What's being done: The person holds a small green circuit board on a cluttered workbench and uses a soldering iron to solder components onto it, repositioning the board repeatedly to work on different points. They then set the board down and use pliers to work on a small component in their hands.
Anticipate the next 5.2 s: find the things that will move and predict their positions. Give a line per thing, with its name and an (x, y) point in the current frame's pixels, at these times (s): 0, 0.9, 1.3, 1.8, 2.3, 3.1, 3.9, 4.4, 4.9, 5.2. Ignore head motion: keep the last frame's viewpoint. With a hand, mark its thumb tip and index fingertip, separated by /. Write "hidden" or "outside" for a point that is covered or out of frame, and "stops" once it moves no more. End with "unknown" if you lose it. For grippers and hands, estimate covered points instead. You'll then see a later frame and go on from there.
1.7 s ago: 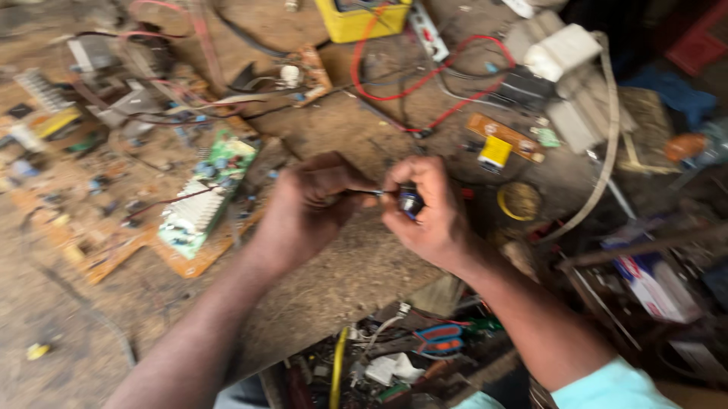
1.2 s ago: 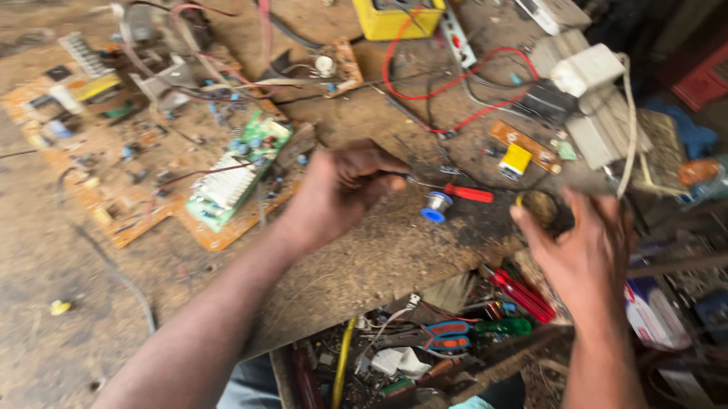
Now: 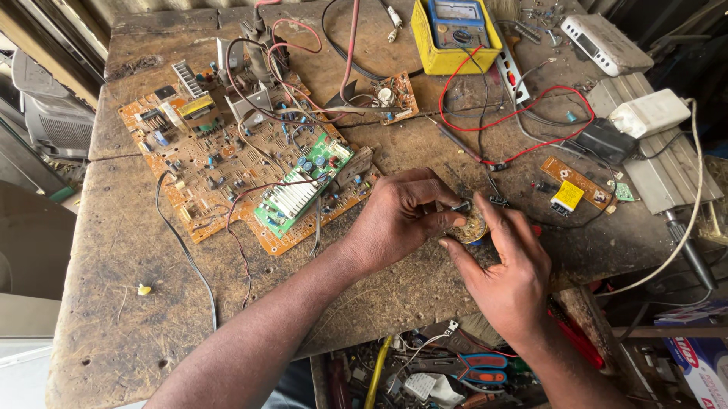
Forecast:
small electronic component: (461, 207) (464, 204) (451, 202) (456, 216) (438, 231) (440, 237) (451, 244) stops
blue solder spool: (478, 234) (478, 234) (478, 234) (527, 252) (526, 241) stops
yellow flux tin: (468, 225) (602, 244) stops
black-handled soldering iron: (680, 235) (680, 235) (680, 235) (680, 235) (684, 237) hidden (555, 295) (549, 294) stops
left hand: (461, 221)/(457, 206) (455, 212)/(453, 200) (444, 211)/(448, 201) (448, 218)/(451, 205) (429, 230)/(441, 220) (437, 232)/(445, 229) (446, 237)/(456, 233) stops
right hand: (449, 242)/(481, 193) (577, 251)/(624, 243) (493, 260)/(516, 223) (532, 253)/(531, 238) (703, 279)/outside (653, 296)/(657, 282) (598, 318)/(606, 308) (590, 314)/(597, 302) (587, 309)/(590, 296) (589, 319)/(593, 298)

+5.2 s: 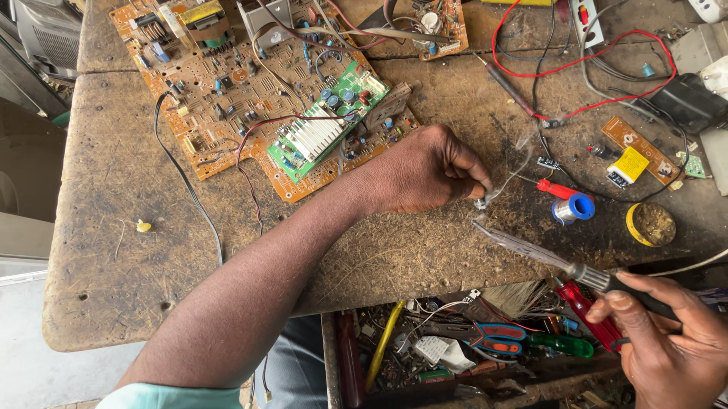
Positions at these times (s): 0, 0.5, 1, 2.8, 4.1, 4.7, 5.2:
small electronic component: (480, 203) (478, 205) (477, 207) (473, 199) (483, 194) (487, 194) (481, 184)
light blue needle-nose pliers: hidden hidden hidden hidden (463, 336) (514, 354) (583, 281)
left hand: (476, 194)/(489, 188) (476, 196)/(489, 192) (475, 199)/(486, 193) (470, 187)/(480, 183) (488, 180)/(489, 178) (495, 184)/(498, 179) (480, 172)/(491, 173)
right hand: (617, 297)/(625, 276) (629, 291)/(637, 286) (624, 291)/(634, 284) unknown

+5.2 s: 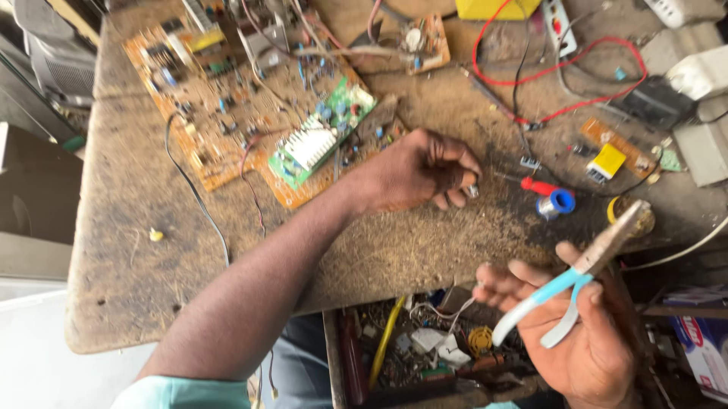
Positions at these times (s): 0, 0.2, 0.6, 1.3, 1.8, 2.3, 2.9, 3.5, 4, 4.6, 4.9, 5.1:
small electronic component: (472, 190) (475, 190) (484, 200) (488, 205) (491, 212) (493, 219) (493, 219) (497, 219) (498, 218) (499, 220) (497, 225) (498, 226)
light blue needle-nose pliers: (572, 278) (529, 259) (494, 273) (494, 274) (496, 279) (496, 285) stops
left hand: (470, 179)/(481, 180) (472, 180)/(487, 176) (478, 190)/(493, 187) (482, 197)/(497, 197) (483, 202)/(499, 203) (486, 206)/(501, 209) (486, 208)/(501, 208) (489, 207)/(504, 208) (488, 210)/(507, 208) (486, 216)/(504, 215) (488, 219)/(505, 220) (488, 219)/(504, 222)
right hand: (596, 298)/(564, 247) (531, 284)/(508, 230) (497, 296)/(474, 261) (496, 289)/(474, 256) (498, 292)/(475, 262) (500, 298)/(471, 267) (497, 295)/(469, 264) (499, 298)/(474, 269) (504, 302)/(476, 274) (502, 298)/(474, 269) (500, 297)/(471, 266) (505, 297)/(468, 273)

